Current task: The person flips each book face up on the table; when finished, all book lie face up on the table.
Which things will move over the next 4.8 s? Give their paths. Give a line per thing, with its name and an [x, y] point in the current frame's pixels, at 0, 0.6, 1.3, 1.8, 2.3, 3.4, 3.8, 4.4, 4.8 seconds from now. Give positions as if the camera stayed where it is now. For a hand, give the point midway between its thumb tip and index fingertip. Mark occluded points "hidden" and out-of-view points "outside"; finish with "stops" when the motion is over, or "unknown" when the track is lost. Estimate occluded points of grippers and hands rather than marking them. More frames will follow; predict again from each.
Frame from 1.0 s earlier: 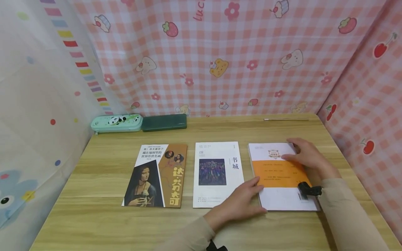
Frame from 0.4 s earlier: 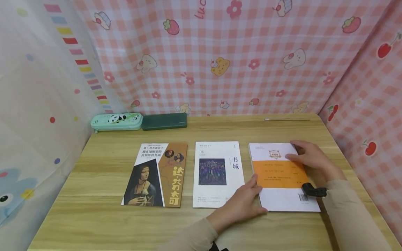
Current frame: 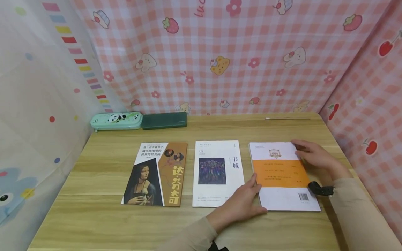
white and orange book with a cartoon front cover: [283, 174] [286, 174] [288, 173] [287, 171] [292, 163] [280, 153] [280, 158] [275, 169] [273, 171]
left hand: [261, 195] [260, 195] [260, 195] [259, 192] [259, 187] [248, 170] [245, 171] [247, 181] [243, 177]
right hand: [286, 145] [294, 146] [298, 143] [300, 142] [305, 135] [309, 132] [306, 134] [284, 137] [279, 142]

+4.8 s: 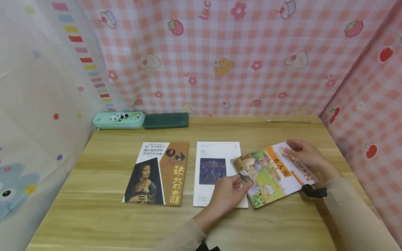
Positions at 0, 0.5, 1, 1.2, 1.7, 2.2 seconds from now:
left hand: [244, 178] [238, 166] [239, 160] [239, 161] [244, 166] [250, 170]
right hand: [280, 144] [289, 157] [297, 171] [298, 172] [298, 162] [288, 151]

